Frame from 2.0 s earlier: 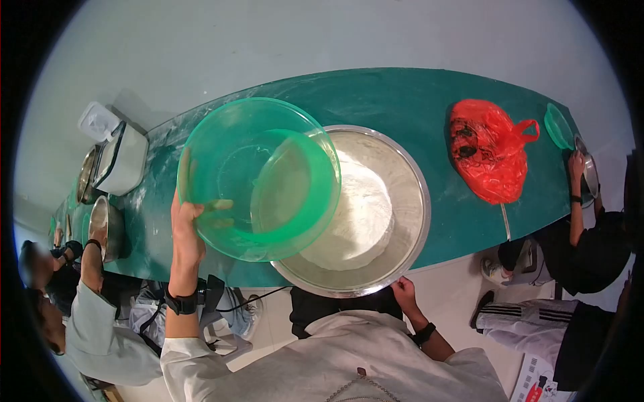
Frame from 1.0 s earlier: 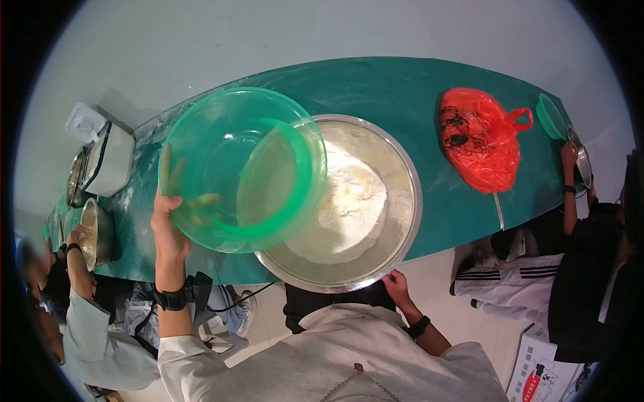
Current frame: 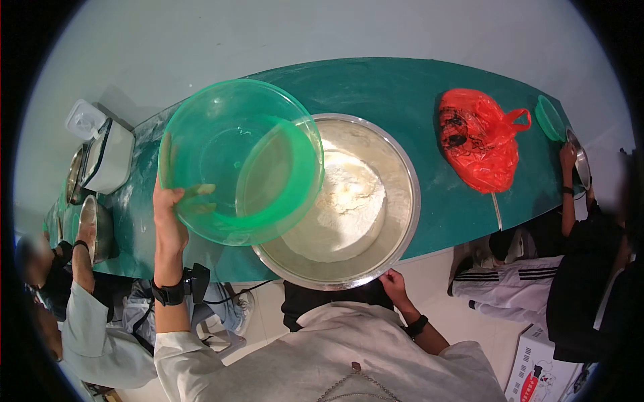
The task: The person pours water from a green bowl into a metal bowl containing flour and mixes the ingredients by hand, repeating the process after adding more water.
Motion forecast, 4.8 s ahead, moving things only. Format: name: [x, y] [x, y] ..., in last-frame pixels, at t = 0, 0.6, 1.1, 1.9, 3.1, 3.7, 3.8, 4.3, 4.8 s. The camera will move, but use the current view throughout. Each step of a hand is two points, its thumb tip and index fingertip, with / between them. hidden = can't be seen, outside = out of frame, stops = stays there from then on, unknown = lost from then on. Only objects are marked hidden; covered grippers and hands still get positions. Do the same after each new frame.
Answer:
translucent green plastic bowl: [241, 162] [241, 166] [198, 186] [197, 219] stops
left hand: [178, 189]/[171, 141] [175, 192]/[179, 155] [153, 231]/[156, 212] [174, 257]/[163, 240] [175, 258]/[181, 242] [175, 259]/[178, 243] stops
right hand: [378, 274]/[382, 280] [379, 274]/[383, 280] [450, 269]/[451, 269] [317, 171]/[341, 148] [323, 185]/[319, 170] [349, 255]/[344, 243] [350, 269]/[342, 261] [334, 170]/[332, 161] [358, 227]/[358, 218]

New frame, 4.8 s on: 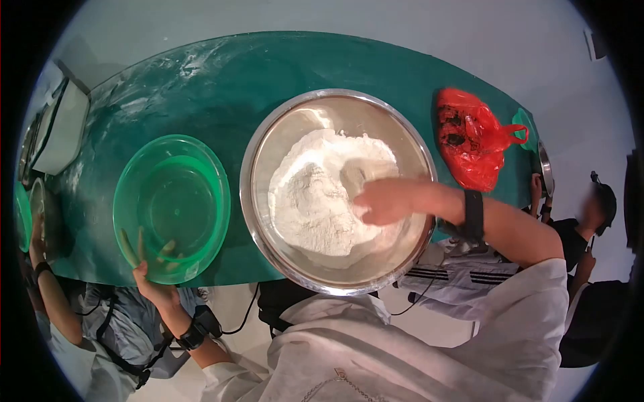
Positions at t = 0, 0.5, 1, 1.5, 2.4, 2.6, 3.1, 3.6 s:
right hand: [368, 220]/[363, 210] [383, 262]/[378, 252] [368, 165]/[364, 142] [365, 233]/[362, 218] [329, 154]/[340, 134] [279, 184]/[286, 173] [373, 225]/[370, 212] [370, 231]/[362, 209]

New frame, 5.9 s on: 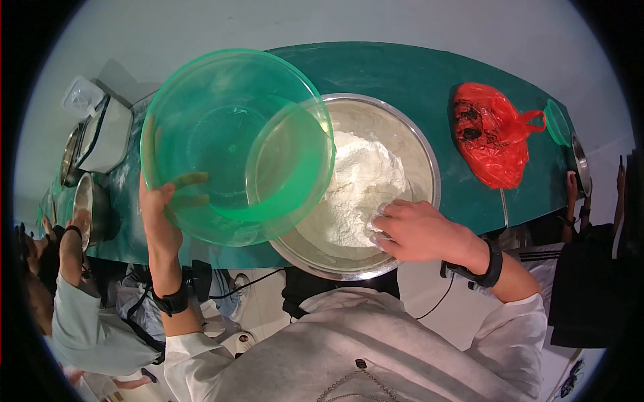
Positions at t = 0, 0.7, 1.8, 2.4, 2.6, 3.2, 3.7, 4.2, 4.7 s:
translucent green plastic bowl: [238, 147] [223, 157] [210, 209] stops
large metal bowl of flour: [346, 187] [346, 187] [327, 185] [343, 188] [343, 188] [335, 184] [342, 187] stops
left hand: [168, 183]/[155, 125] [145, 198]/[159, 172] [177, 248]/[175, 224] [179, 247]/[172, 225] [179, 248]/[179, 227] [178, 246]/[170, 224] [178, 247]/[179, 228] [179, 246]/[180, 228] [178, 246]/[174, 224]

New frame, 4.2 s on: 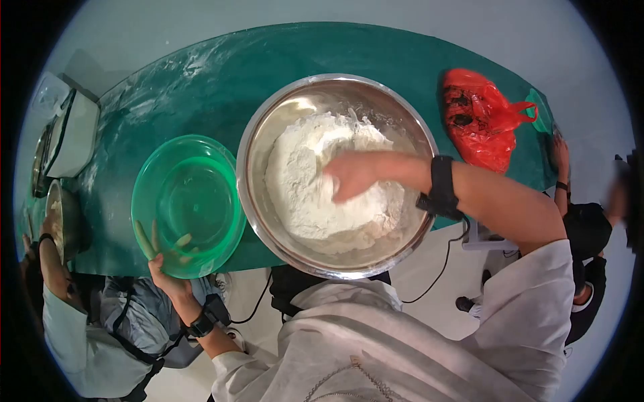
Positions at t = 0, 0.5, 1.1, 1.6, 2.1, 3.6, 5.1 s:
right hand: [334, 201]/[328, 180] [372, 241]/[363, 231] [299, 140]/[323, 119] [323, 215]/[307, 206] [368, 179]/[368, 180] [347, 207]/[327, 194] [325, 235]/[309, 218]

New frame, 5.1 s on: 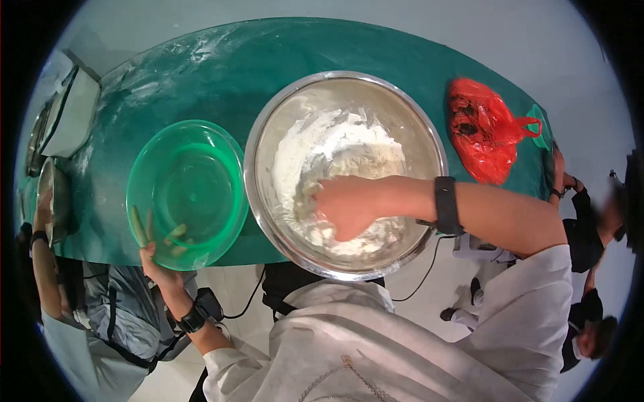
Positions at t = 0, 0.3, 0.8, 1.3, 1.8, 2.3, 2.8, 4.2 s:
translucent green plastic bowl: [187, 195] [188, 195] [189, 196] [187, 195] [186, 195] [186, 195] [188, 195] [225, 106]
large metal bowl of flour: [345, 176] [346, 175] [344, 177] [334, 190] [335, 190] [336, 163] [359, 135] [369, 134]
left hand: [150, 244]/[142, 218] [151, 243]/[139, 214] [151, 243]/[142, 214] [151, 243]/[142, 216] [149, 241]/[144, 215] [148, 241]/[142, 215] [149, 241]/[140, 215] [117, 161]/[122, 122]
right hand: [333, 234]/[316, 216] [369, 212]/[349, 199] [304, 150]/[296, 144] [336, 235]/[326, 232] [378, 218]/[356, 226] [370, 156]/[341, 146] [386, 153]/[373, 119] [394, 159]/[377, 128]

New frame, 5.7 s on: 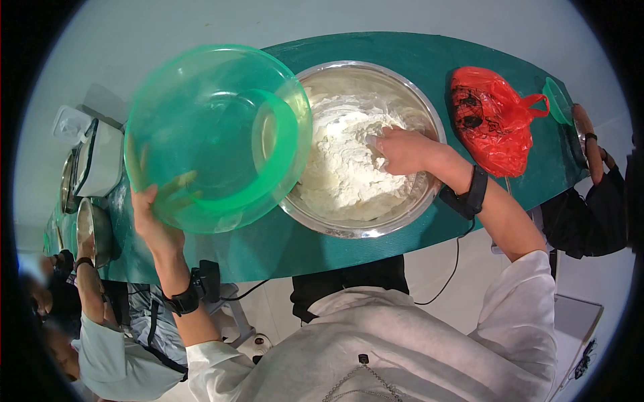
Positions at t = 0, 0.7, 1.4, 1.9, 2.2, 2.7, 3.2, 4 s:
translucent green plastic bowl: [218, 139] [199, 180] [216, 225] stops
large metal bowl of flour: [357, 149] [352, 150] [350, 149] [346, 150] [355, 150] [347, 150] [343, 149] [352, 150]
left hand: [148, 188]/[147, 161] [155, 235]/[151, 206] [188, 270]/[185, 247] stops
right hand: [388, 165]/[370, 142] [387, 150]/[377, 121] [392, 195]/[381, 183] [320, 143]/[303, 145] [336, 125]/[346, 115] [333, 190]/[313, 176] [387, 207]/[366, 202] [319, 114]/[334, 116]

